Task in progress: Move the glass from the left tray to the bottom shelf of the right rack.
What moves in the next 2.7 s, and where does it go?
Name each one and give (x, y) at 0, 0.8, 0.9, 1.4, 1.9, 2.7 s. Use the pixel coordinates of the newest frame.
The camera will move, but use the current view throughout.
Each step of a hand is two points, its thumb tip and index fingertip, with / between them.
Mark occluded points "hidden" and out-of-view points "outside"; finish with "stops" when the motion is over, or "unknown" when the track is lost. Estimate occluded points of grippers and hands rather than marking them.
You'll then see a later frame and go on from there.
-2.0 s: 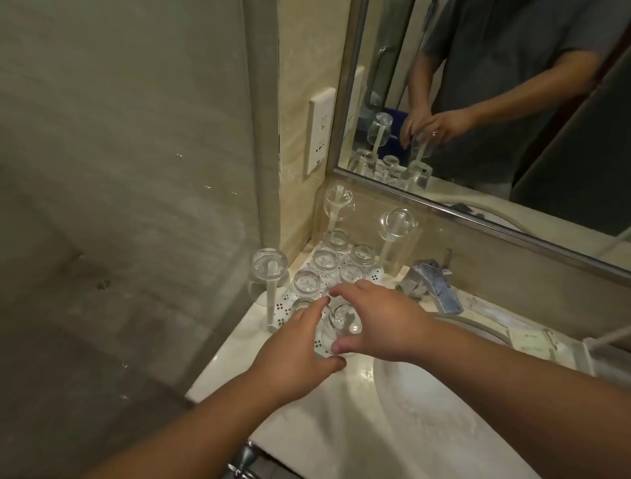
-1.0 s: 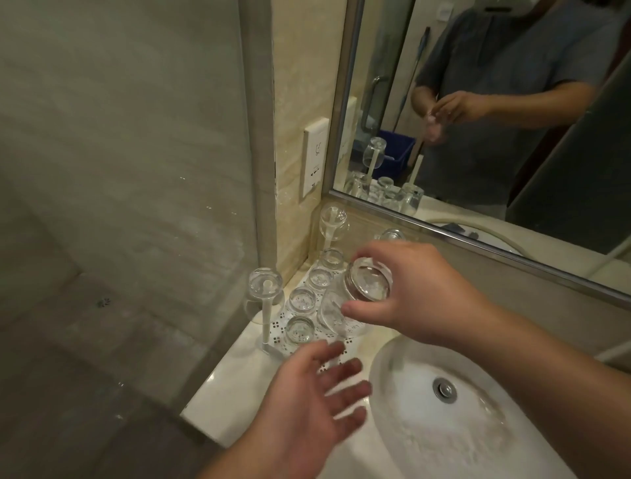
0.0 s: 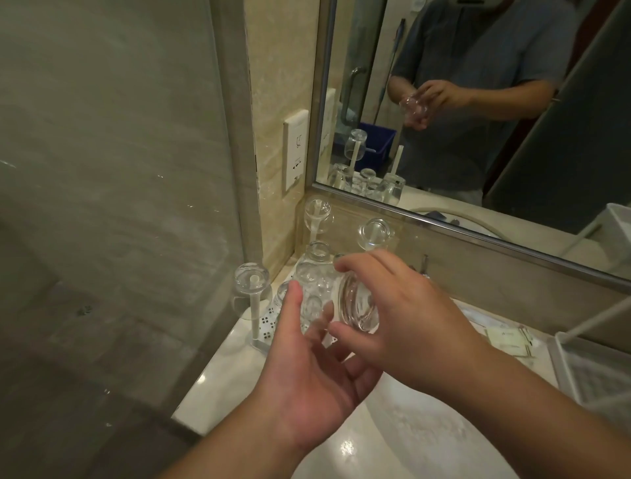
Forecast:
clear drinking glass: (333, 299) (368, 294) (376, 296) (489, 345) outside outside
left hand: (305, 274)/(350, 294) (391, 317)/(352, 260) (398, 325)/(361, 264) (515, 383)/(484, 317) outside outside
right hand: (328, 331)/(331, 270) (355, 334)/(393, 274) (362, 339)/(402, 282) (472, 383)/(511, 341) (613, 428)/outside outside

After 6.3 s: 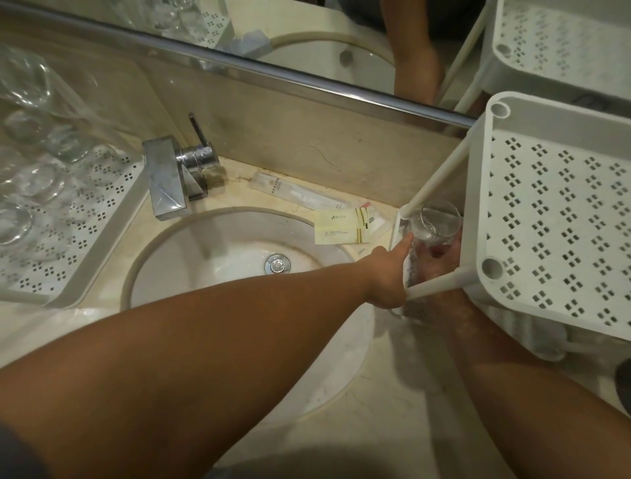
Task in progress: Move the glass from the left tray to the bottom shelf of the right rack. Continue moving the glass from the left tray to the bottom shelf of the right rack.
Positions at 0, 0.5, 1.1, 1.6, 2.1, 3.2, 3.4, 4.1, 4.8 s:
left hand: (396, 300)/(408, 226) (395, 302)/(402, 231) (385, 306)/(383, 244) (303, 335)/(311, 284) (43, 322)/(44, 270) outside outside outside outside

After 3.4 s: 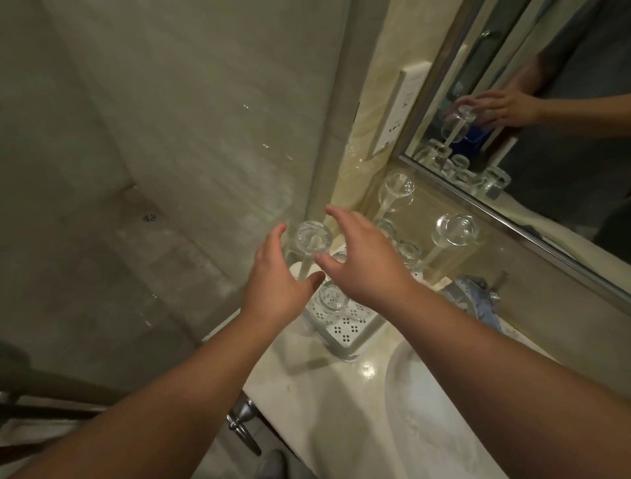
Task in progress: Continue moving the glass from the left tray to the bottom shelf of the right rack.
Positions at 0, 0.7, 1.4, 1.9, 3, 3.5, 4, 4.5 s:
clear drinking glass: (309, 246) (307, 245) (379, 222) (468, 270) outside outside outside outside
left hand: (325, 271)/(283, 223) (325, 271)/(303, 231) (386, 265)/(346, 175) (556, 312)/(464, 232) outside outside outside outside
right hand: (316, 251)/(327, 204) (293, 256)/(298, 204) (379, 220)/(406, 183) (500, 260)/(441, 265) outside outside outside outside

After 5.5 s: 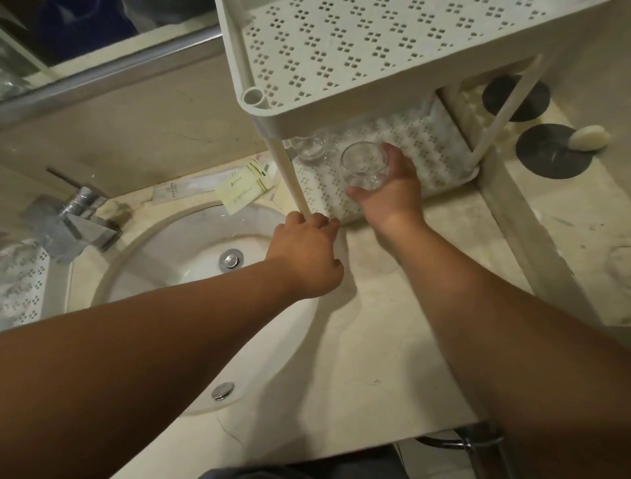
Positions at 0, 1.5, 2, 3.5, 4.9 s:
clear drinking glass: (365, 168) (360, 144) (353, 137) (336, 136) (336, 136)
left hand: (335, 258)/(333, 219) (326, 262)/(334, 215) (321, 263)/(336, 214) (233, 282)/(234, 236) outside
right hand: (347, 185)/(382, 143) (351, 165)/(358, 159) (334, 169)/(347, 146) (270, 267)/(261, 231) outside

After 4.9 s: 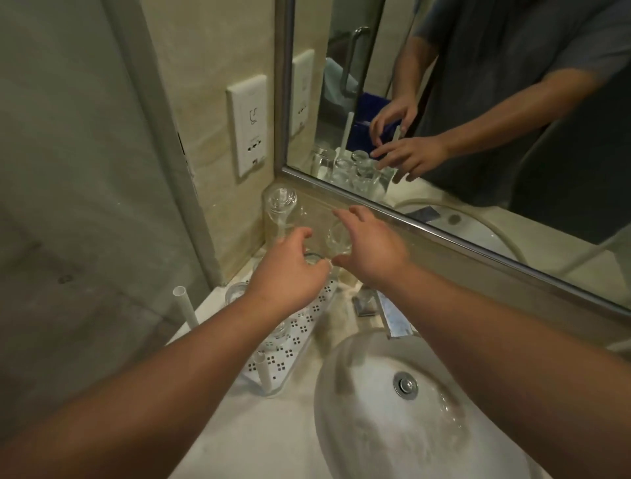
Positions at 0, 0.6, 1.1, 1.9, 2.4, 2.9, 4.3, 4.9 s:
clear drinking glass: (344, 237) (345, 235) (360, 223) (371, 288) (388, 309) (397, 316) outside outside
left hand: (326, 256)/(311, 224) (323, 263)/(316, 239) (330, 263)/(329, 250) (363, 245)/(381, 275) (392, 262)/(389, 273) (438, 307)/(401, 267) outside outside
right hand: (332, 259)/(335, 207) (339, 252)/(336, 215) (356, 246)/(354, 199) (390, 337)/(374, 286) (380, 363)/(393, 310) (386, 359)/(435, 298) outside outside

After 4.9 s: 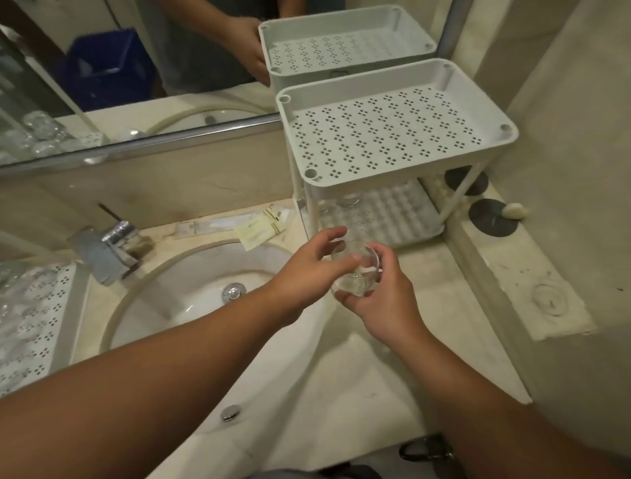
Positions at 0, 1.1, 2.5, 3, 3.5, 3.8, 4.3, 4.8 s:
clear drinking glass: (355, 269) (394, 214) (387, 203) (386, 195) (383, 194) (381, 191) (382, 189) (375, 191)
left hand: (364, 253)/(349, 226) (355, 266)/(360, 247) (354, 264)/(359, 251) (354, 265)/(358, 252) (354, 267)/(359, 249) (353, 269)/(360, 248) (357, 278)/(357, 251) (339, 288)/(339, 263)
right hand: (333, 293)/(364, 247) (375, 230)/(404, 201) (375, 217)/(403, 191) (374, 205)/(387, 203) (373, 210)/(379, 200) (369, 207)/(375, 192) (363, 213)/(368, 195) (356, 239)/(357, 223)

